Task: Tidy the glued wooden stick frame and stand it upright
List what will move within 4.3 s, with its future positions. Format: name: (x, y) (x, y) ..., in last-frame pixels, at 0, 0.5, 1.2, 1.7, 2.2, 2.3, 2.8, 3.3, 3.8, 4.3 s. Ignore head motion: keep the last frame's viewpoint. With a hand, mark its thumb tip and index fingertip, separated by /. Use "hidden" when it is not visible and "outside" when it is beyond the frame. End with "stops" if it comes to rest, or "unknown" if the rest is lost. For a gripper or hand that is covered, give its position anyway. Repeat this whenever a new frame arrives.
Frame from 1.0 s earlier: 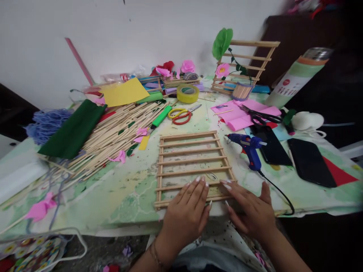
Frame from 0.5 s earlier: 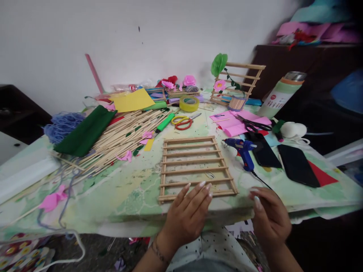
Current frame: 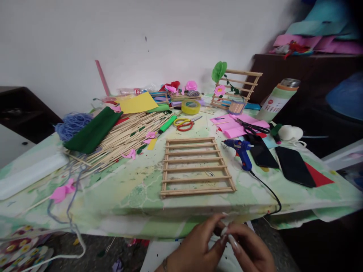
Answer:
left hand: (227, 243)/(228, 217) (222, 244)/(228, 225) (219, 237)/(228, 225) (224, 235)/(235, 224) (228, 215)/(231, 195) (227, 215)/(231, 195) (224, 214)/(230, 196) stops
right hand: (232, 234)/(225, 224) (225, 194)/(226, 182) (227, 187)/(226, 188) (238, 182)/(237, 186) (247, 186)/(246, 191) (247, 189)/(246, 193) (255, 189)/(254, 191) (241, 193)/(243, 196) (237, 184)/(237, 182) (235, 180)/(236, 184)

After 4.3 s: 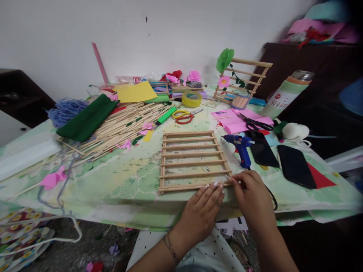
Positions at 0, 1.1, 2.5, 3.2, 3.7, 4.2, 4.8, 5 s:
right hand: (232, 177)/(232, 181) (234, 186)/(238, 184) (234, 175)/(233, 178) (234, 179)/(231, 176) (232, 177)/(233, 182) (234, 178)/(233, 180) (235, 179)/(228, 179) (231, 177)/(228, 181)

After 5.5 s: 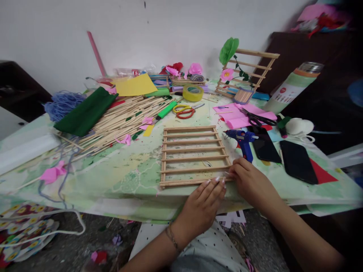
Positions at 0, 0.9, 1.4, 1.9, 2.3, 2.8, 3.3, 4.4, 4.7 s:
left hand: (217, 204)/(227, 187) (217, 204)/(227, 187) (217, 205)/(227, 188) (217, 204)/(227, 188) (218, 215)/(228, 200) (188, 205)/(198, 190) (175, 200)/(181, 210) (182, 198)/(190, 194) (176, 198)/(182, 197)
right hand: (234, 171)/(230, 177) (229, 175)/(224, 173) (224, 173)/(221, 177) (230, 178)/(227, 182) (227, 189)/(227, 195) (211, 232)/(211, 236) (195, 221)/(184, 200) (188, 195)/(182, 194) (195, 191)/(188, 188)

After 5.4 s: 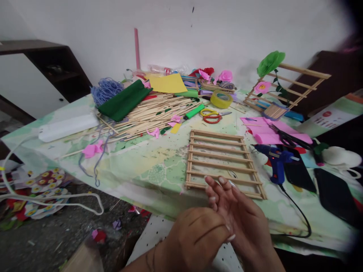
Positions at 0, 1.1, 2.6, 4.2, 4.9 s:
left hand: (226, 237)/(231, 235) (215, 215)/(219, 210) (170, 181)/(170, 184) (176, 178)/(175, 180) (193, 186)/(191, 189)
right hand: (231, 184)/(221, 180) (218, 249)/(204, 218) (219, 170)/(214, 175) (211, 155)/(214, 159) (281, 175)/(282, 174)

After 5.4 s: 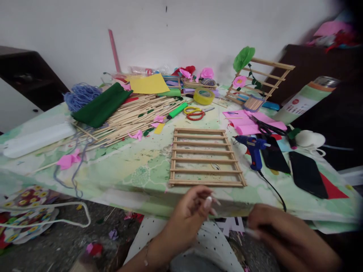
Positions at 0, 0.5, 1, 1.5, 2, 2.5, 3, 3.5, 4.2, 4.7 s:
left hand: (211, 202)/(212, 195) (240, 218)/(236, 227) (231, 232)/(225, 247) (227, 218)/(222, 235) (220, 201)/(229, 213) (210, 213)/(219, 218) (222, 237)/(228, 243) (220, 193)/(225, 203) (204, 197)/(218, 201) (162, 176)/(172, 183)

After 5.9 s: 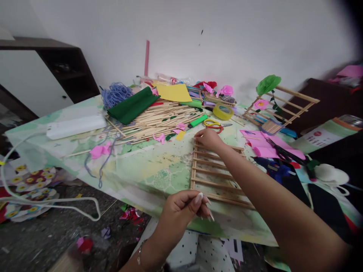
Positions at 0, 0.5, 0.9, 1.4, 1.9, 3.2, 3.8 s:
left hand: (202, 196)/(207, 203) (202, 195)/(205, 202) (201, 195)/(206, 202) (226, 215)/(240, 229) (232, 222)/(250, 219) (250, 238)/(248, 248) (246, 242)/(237, 247)
right hand: (194, 139)/(195, 138) (196, 137)/(198, 137) (205, 118)/(206, 125) (226, 212)/(220, 204) (233, 215)/(226, 213) (301, 270)/(292, 253) (261, 256)/(254, 234)

